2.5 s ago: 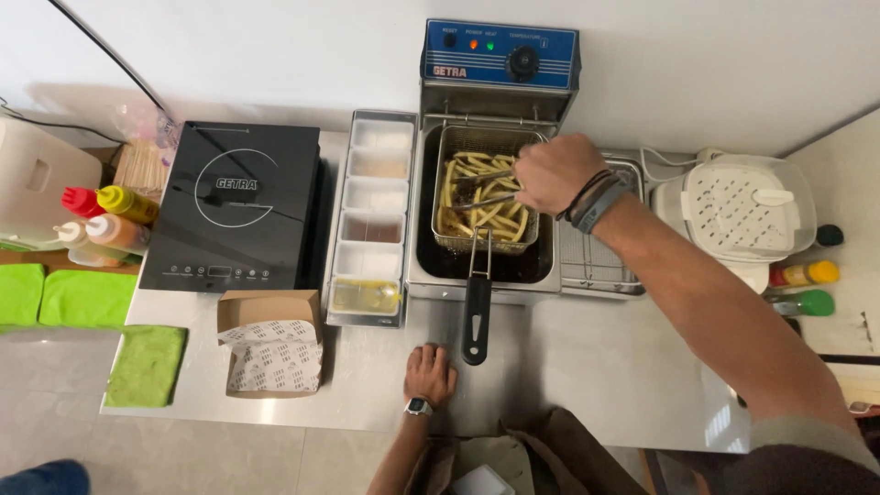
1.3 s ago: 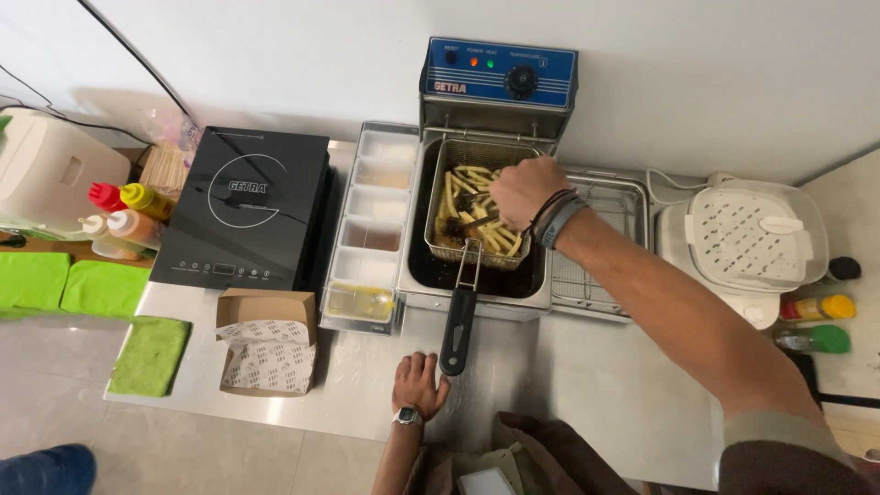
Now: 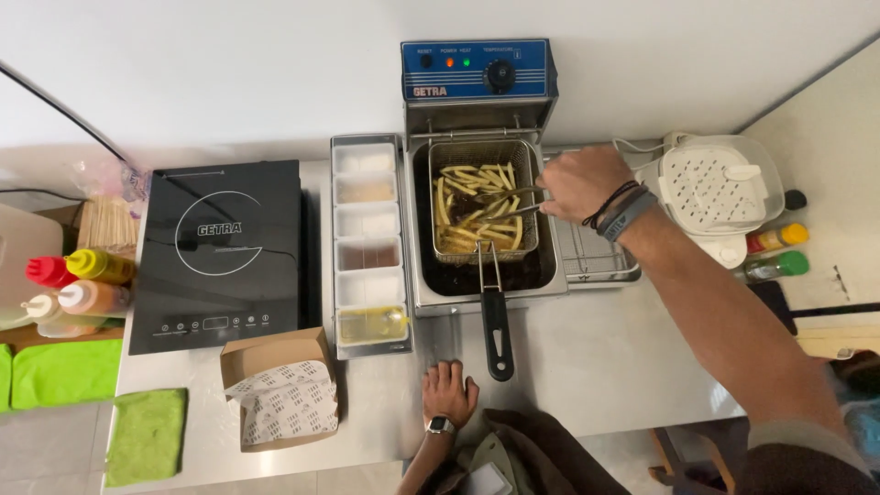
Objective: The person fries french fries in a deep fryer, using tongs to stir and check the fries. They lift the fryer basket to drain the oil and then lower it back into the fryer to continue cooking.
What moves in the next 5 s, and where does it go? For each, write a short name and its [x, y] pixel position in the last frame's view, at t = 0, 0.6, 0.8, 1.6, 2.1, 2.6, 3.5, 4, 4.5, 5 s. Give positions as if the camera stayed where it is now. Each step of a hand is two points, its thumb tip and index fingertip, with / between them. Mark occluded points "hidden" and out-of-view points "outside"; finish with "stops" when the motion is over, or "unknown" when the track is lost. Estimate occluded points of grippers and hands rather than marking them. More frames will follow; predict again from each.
metal tongs: [517, 201] [490, 198] [483, 202] [502, 190] [504, 198] [498, 191] [495, 195] [493, 197] [489, 194] hidden
right hand: [538, 207]/[561, 195] [505, 194]/[539, 185] [497, 199]/[524, 193] [513, 187]/[536, 182] [516, 189]/[535, 181] [512, 190]/[534, 185] [557, 154]/[567, 173] [518, 166]/[536, 182] [526, 164]/[538, 182] [524, 202]/[544, 212]

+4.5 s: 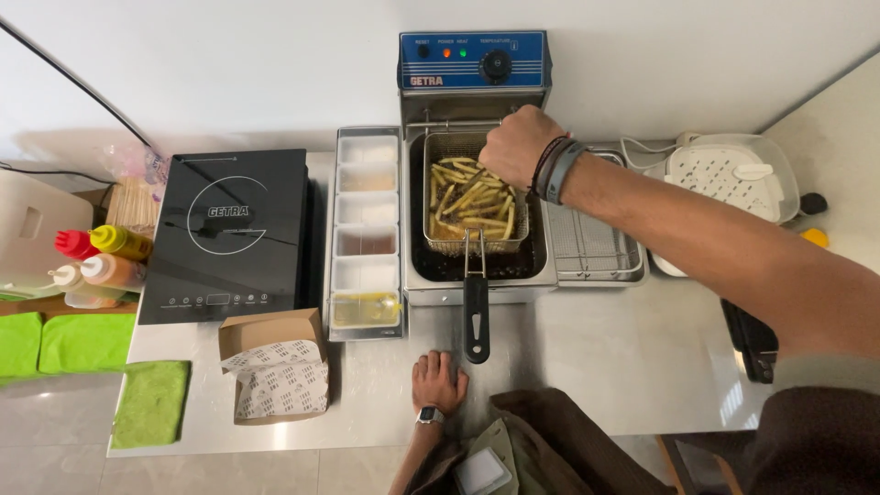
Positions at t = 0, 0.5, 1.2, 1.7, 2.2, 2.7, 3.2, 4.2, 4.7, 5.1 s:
metal tongs: [474, 180] hidden hidden hidden [497, 191] [493, 158] [509, 151] [504, 161] [495, 168] [497, 168]
right hand: [511, 151]/[522, 168] [508, 188]/[527, 199] [514, 169]/[535, 179] [504, 183]/[534, 190] [508, 186]/[527, 173] [517, 154]/[544, 150] [532, 131]/[541, 147] [522, 138]/[531, 151] [501, 152]/[521, 152] [494, 160]/[525, 149]

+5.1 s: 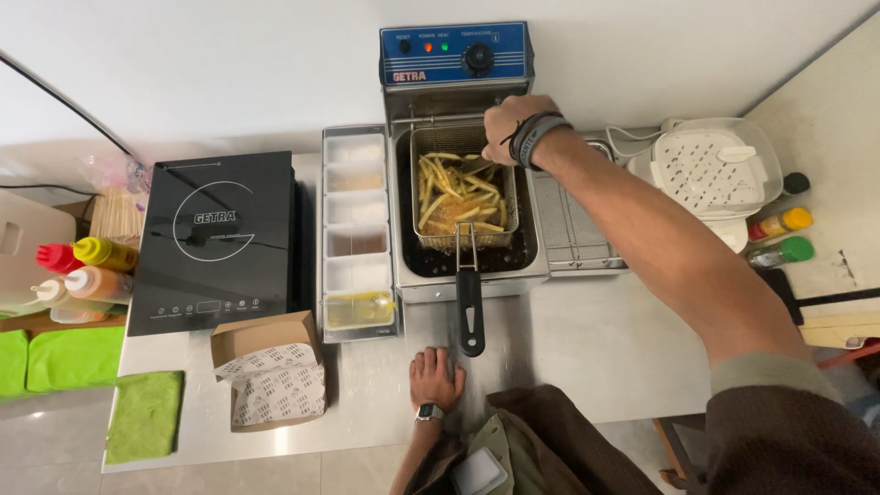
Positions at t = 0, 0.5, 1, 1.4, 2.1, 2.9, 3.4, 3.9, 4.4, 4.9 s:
metal tongs: [484, 159] [482, 171] hidden hidden [497, 172] hidden hidden [484, 172] [462, 168] [461, 166]
right hand: [481, 151]/[511, 139] [487, 157]/[503, 152] [476, 148]/[488, 158] [477, 170]/[495, 163] [507, 171]/[527, 156] [502, 170]/[516, 172] [504, 170]/[517, 167] [495, 162]/[512, 152] [468, 162]/[495, 145] [467, 159]/[498, 142]

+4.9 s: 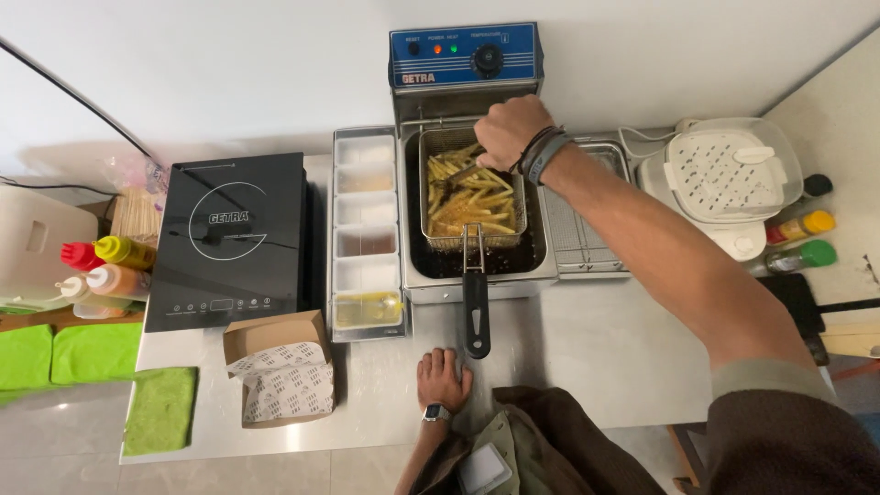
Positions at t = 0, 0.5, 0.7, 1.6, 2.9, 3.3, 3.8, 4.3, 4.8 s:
metal tongs: [470, 169] [519, 188] [511, 185] [495, 165] [504, 158] [511, 154] [507, 159] [507, 161] [536, 175]
right hand: [476, 162]/[507, 145] [531, 190]/[526, 157] [521, 190]/[519, 161] [503, 162]/[532, 135] [511, 150]/[537, 133] [520, 147]/[550, 130] [515, 150]/[551, 135] [516, 154]/[552, 141] [578, 204]/[584, 162]

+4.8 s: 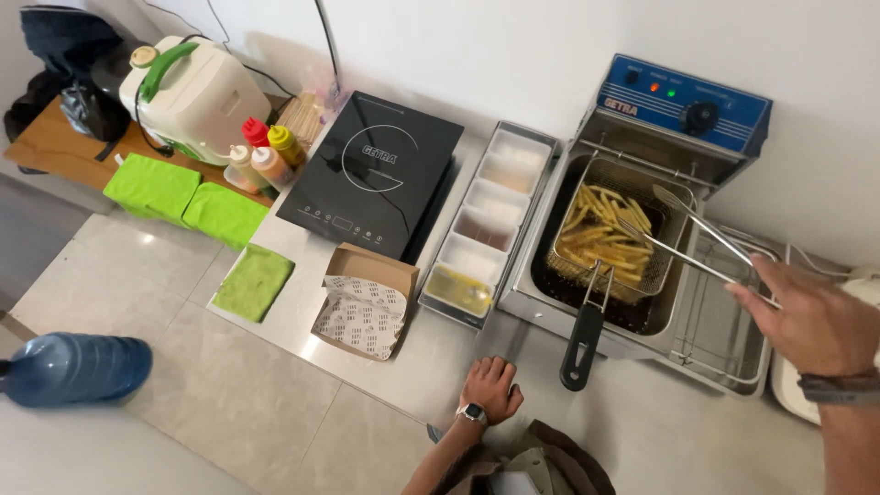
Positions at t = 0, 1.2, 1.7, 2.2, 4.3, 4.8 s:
metal tongs: [698, 245] [738, 321] [715, 320] [720, 321] hidden hidden
right hand: [729, 293]/[758, 255] [734, 355]/[764, 358] [694, 348]/[741, 350] [617, 419]/[625, 404] unknown

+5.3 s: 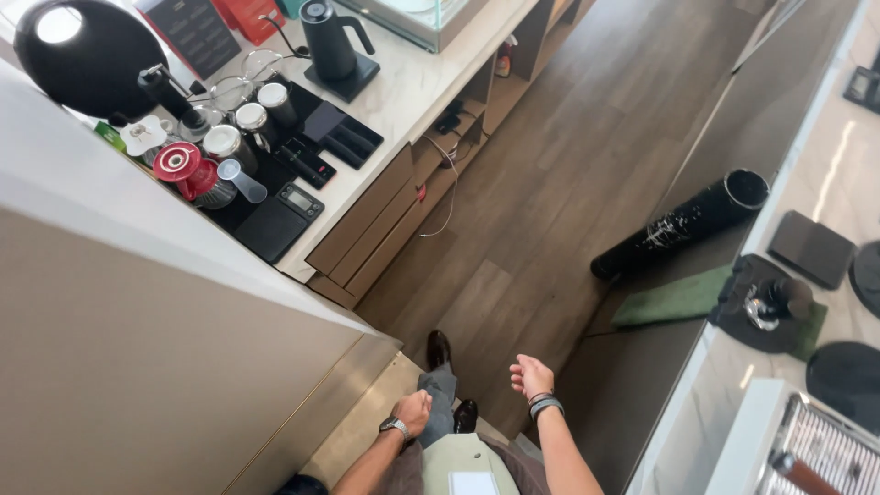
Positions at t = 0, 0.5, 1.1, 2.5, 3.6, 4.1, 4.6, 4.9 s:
left hand: [429, 394]/[426, 407] [439, 284]/[433, 293] [429, 335]/[433, 337] outside outside outside outside outside
right hand: [519, 356]/[514, 359] [468, 263]/[464, 264] [311, 172]/[301, 159] outside outside unknown

